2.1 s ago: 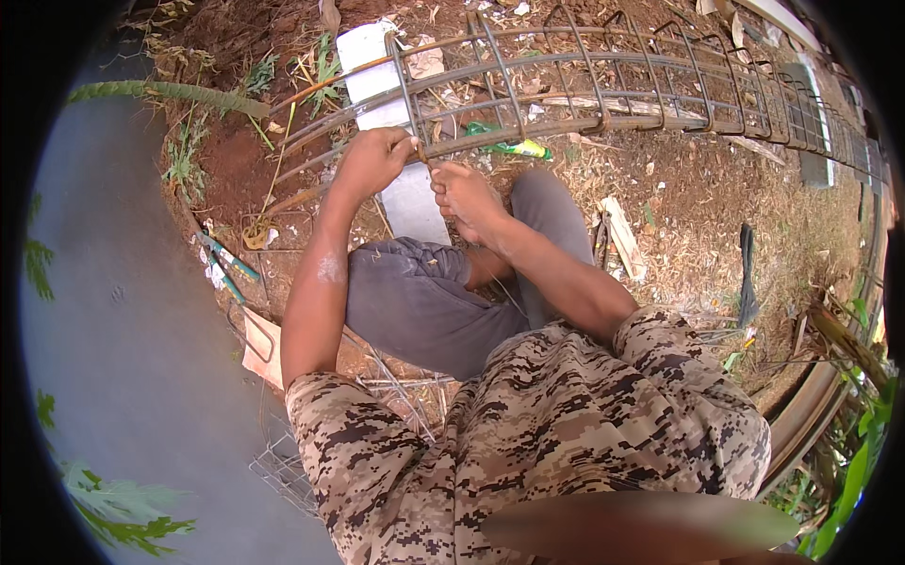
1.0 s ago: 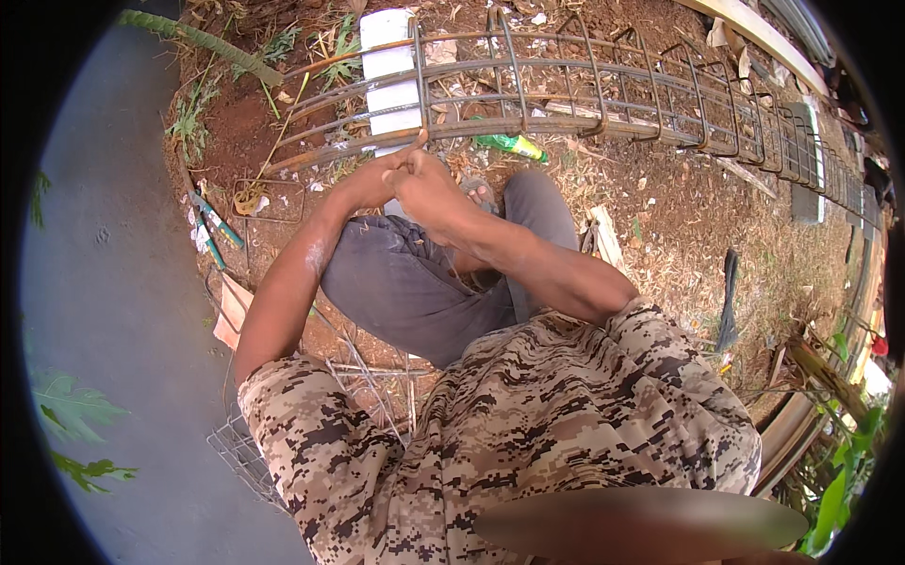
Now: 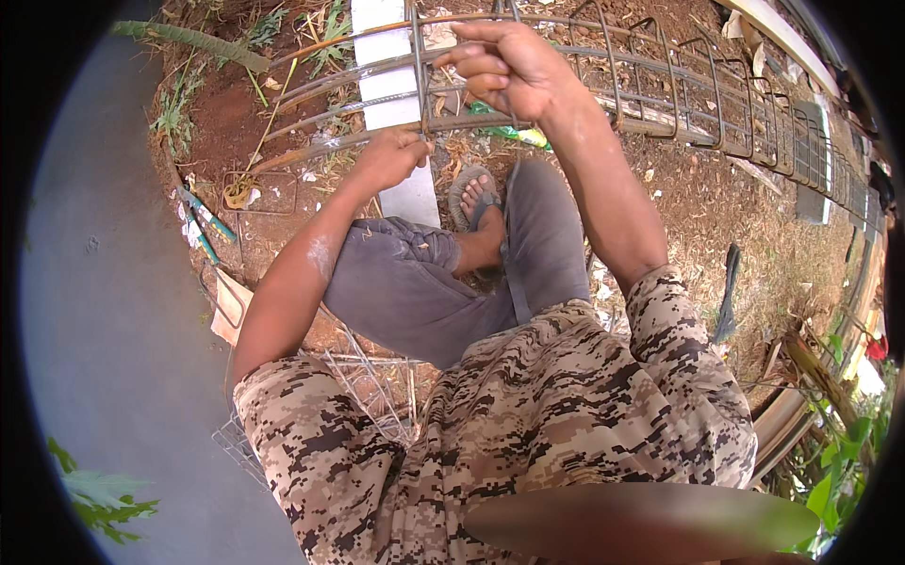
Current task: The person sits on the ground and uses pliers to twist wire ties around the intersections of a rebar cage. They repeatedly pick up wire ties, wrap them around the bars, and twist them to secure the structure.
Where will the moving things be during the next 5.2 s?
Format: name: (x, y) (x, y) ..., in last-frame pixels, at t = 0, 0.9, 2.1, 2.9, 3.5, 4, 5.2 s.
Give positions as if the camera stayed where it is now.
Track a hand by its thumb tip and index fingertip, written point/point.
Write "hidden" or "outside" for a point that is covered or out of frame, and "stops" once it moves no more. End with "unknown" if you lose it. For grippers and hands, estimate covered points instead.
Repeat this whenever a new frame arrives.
steel pliers with yellow bands: (592, 242) (588, 240) (542, 131) (503, 182) (516, 179) (512, 139) (409, 13)
thin wire tie: (430, 107) (410, 142) (443, 145) (453, 141) (453, 133) hidden hidden
left hand: (427, 148)/(416, 167) (403, 133)/(423, 156) (456, 153)/(462, 158) (417, 135)/(462, 157) (489, 135)/(494, 134) (472, 100)/(487, 103) (479, 74)/(460, 59)
right hand: (460, 33)/(444, 48) (572, 247)/(603, 247) (526, 136)/(501, 116) (489, 165)/(474, 167) (526, 222)/(520, 181) (557, 175)/(526, 130) (389, 7)/outside

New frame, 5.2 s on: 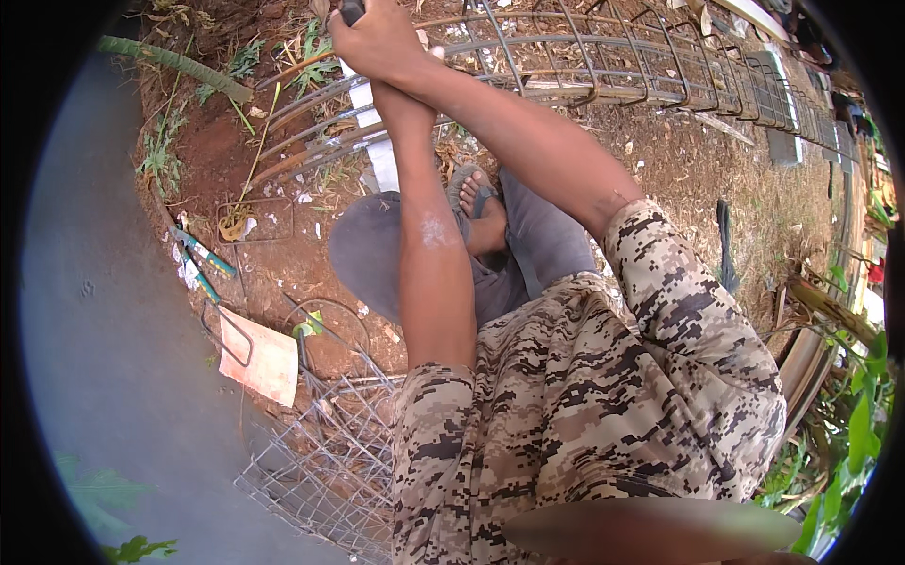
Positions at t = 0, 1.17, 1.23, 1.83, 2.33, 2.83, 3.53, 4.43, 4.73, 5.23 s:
steel pliers with yellow bands: (353, 17) (364, 93) (364, 94) (323, 61) (360, 64) (398, 68) (319, 66) (375, 68) (395, 70) (405, 91)
left hand: (431, 63)/(412, 54) (402, 71)/(387, 71) (407, 76)/(388, 74) (389, 75)/(365, 75) (412, 66)/(396, 55) (415, 67)/(402, 48) (371, 67)/(356, 55) (386, 62)/(368, 53) (414, 75)/(410, 71) (435, 69)/(425, 71)
right hand: (336, 16)/(350, 3) (299, 90)/(305, 79) (302, 84)/(298, 93) (287, 92)/(321, 82) (308, 12)/(333, 20) (338, 9)/(346, 41) (294, 97)/(325, 24) (290, 36)/(337, 27) (338, 23)/(350, 24) (338, 5)/(369, 19)

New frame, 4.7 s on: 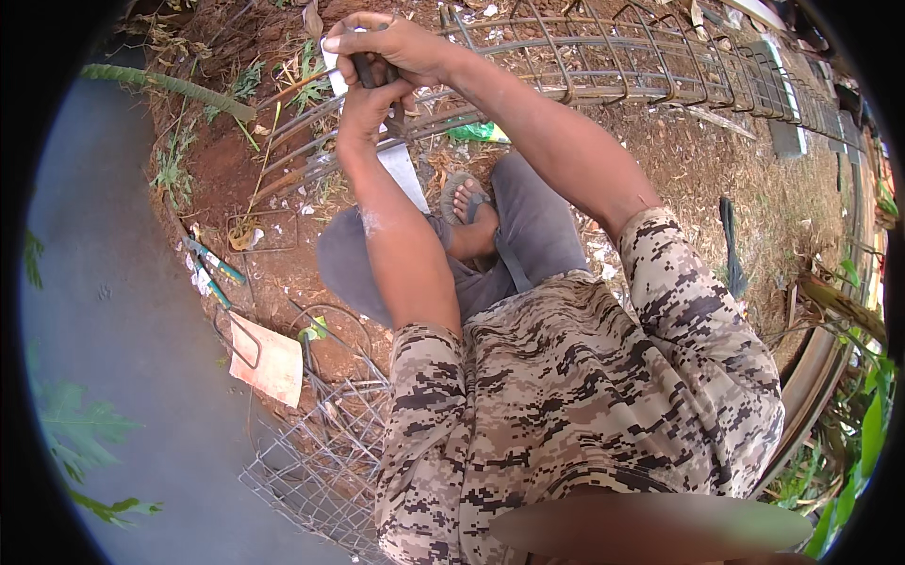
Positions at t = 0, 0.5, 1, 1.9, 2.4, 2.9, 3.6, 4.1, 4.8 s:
steel pliers with yellow bands: (379, 82) (384, 103) (603, 205) (625, 200) stops
long rebar cage: (568, 59) (568, 59) (568, 59) (541, 46) (553, 49) (576, 53) (577, 54) (599, 78) (599, 78)
thin wire tie: hidden hidden hidden (571, 135) (543, 130) (497, 134) (436, 104) (410, 80) (401, 76)
left hand: (405, 85)/(401, 82) (420, 79)/(413, 81) (584, 190)/(578, 192) (339, 33)/(341, 28) (368, 99)/(365, 101) (370, 69)/(358, 67) (375, 43)/(369, 69) (384, 68)/(391, 68) (392, 42)/(382, 57)
right hand: (327, 42)/(341, 42) (327, 26)/(357, 36) (646, 165)/(629, 162) (572, 141)/(561, 128) (541, 129)/(527, 125) (511, 135)/(500, 126) (444, 99)/(435, 93) (421, 71)/(416, 74) (416, 98)/(410, 95)

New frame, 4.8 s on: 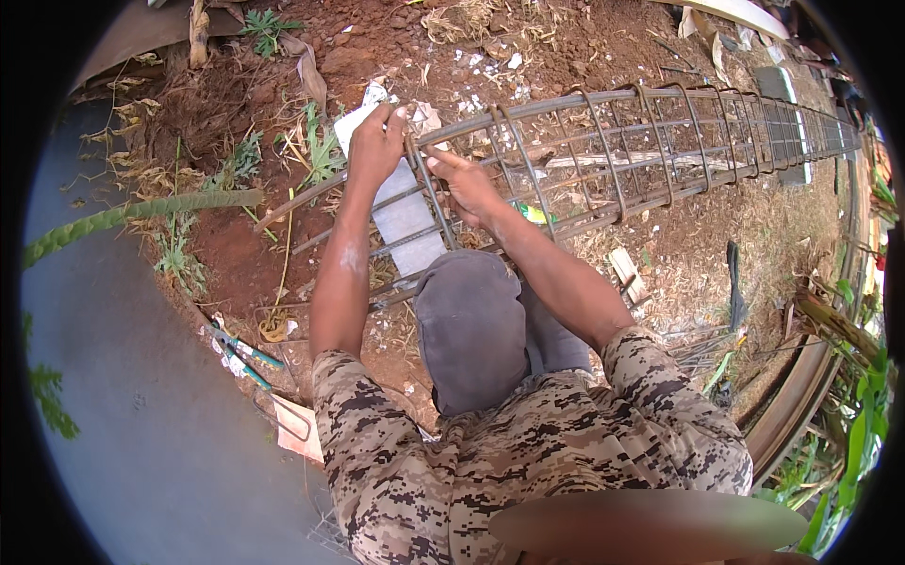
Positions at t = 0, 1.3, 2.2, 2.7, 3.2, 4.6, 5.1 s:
thin wire tie: (414, 141) (414, 151) (408, 155) (413, 154) (420, 161) (399, 144) (394, 137)
left hand: (401, 111)/(393, 123) (413, 167)/(398, 144) (405, 152)/(404, 170) (405, 142)/(402, 151) (403, 139)/(399, 151) (399, 130)/(402, 139) (397, 152)/(390, 114)
right hand: (431, 163)/(424, 156) (423, 151)/(435, 164) (418, 159)/(419, 171) (428, 171)/(424, 183) (448, 166)/(455, 181) (397, 134)/(399, 126) (383, 126)/(384, 116)

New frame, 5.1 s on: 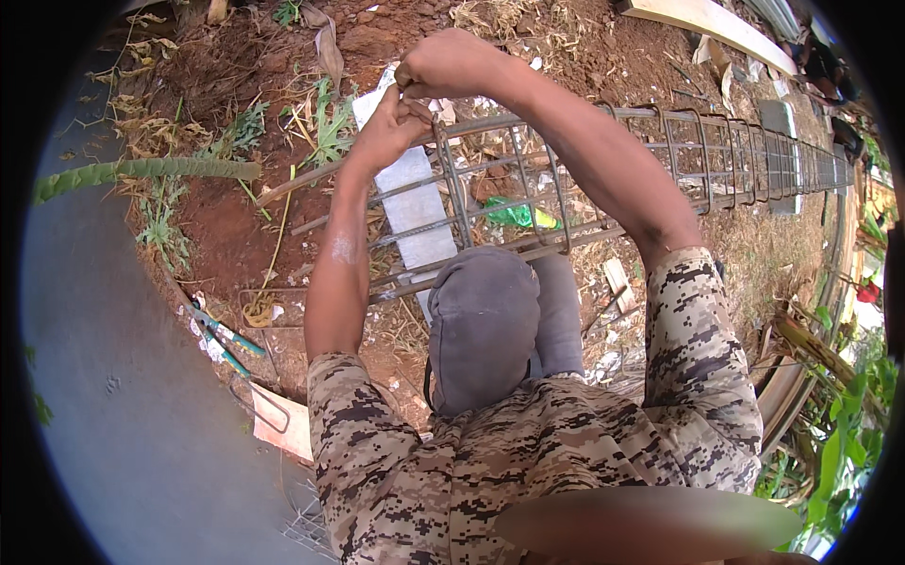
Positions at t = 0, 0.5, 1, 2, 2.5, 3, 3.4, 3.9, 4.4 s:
steel pliers with yellow bands: (614, 297) (614, 297) (614, 297) (614, 297) (614, 297) (616, 299) (628, 285) (650, 114) (433, 69)
thin wire tie: (421, 107) (433, 112) (431, 113) (411, 99) (395, 118) (357, 154) (357, 140) (394, 116) (401, 101)
left hand: (423, 123)/(419, 86) (452, 120)/(422, 107) (452, 131)/(448, 129) (394, 113)/(395, 116) (407, 111)/(404, 116) (397, 136)/(390, 132) (364, 131)/(365, 133) (426, 150)/(421, 143) (402, 144)/(418, 137)
right hand: (413, 94)/(414, 85) (420, 95)/(423, 82) (415, 97)/(416, 86) outside/(409, 51) (629, 297)/(625, 303) (592, 320)/(605, 320) (610, 299)/(599, 305) (661, 112)/(657, 100) (438, 47)/(415, 26)

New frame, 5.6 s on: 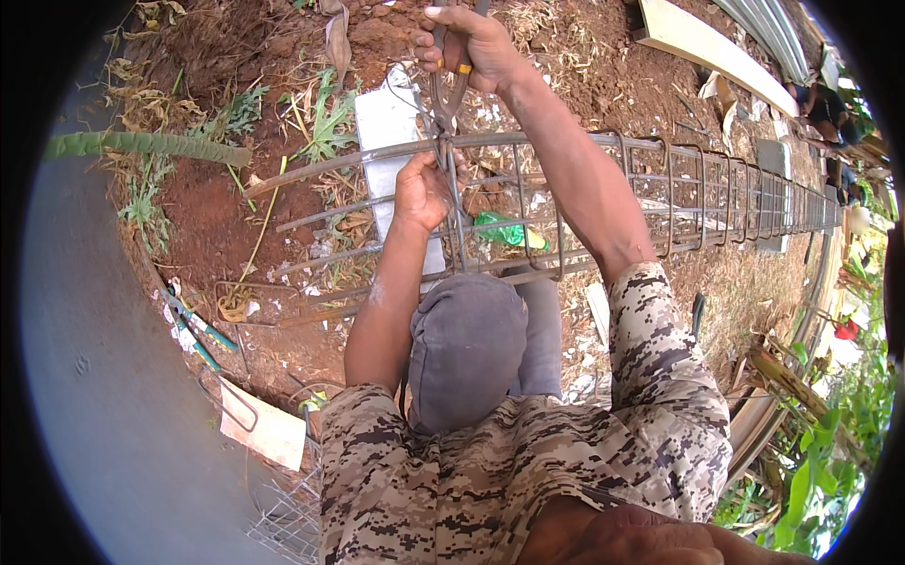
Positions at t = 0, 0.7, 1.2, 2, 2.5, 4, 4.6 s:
steel pliers with yellow bands: (451, 68) (469, 50) (475, 67) (460, 70) (443, 64) (461, 106) (433, 68)
left hand: (434, 151)/(445, 147) (481, 82)/(456, 85) (513, 75)/(485, 78) (500, 80)/(461, 62) (475, 71)/(449, 61) (479, 69)/(472, 75) (444, 28)/(449, 45)
right hand: (431, 8)/(407, 18) outside/(470, 22) outside outside outside outside/(458, 10) (487, 66)/(499, 31)

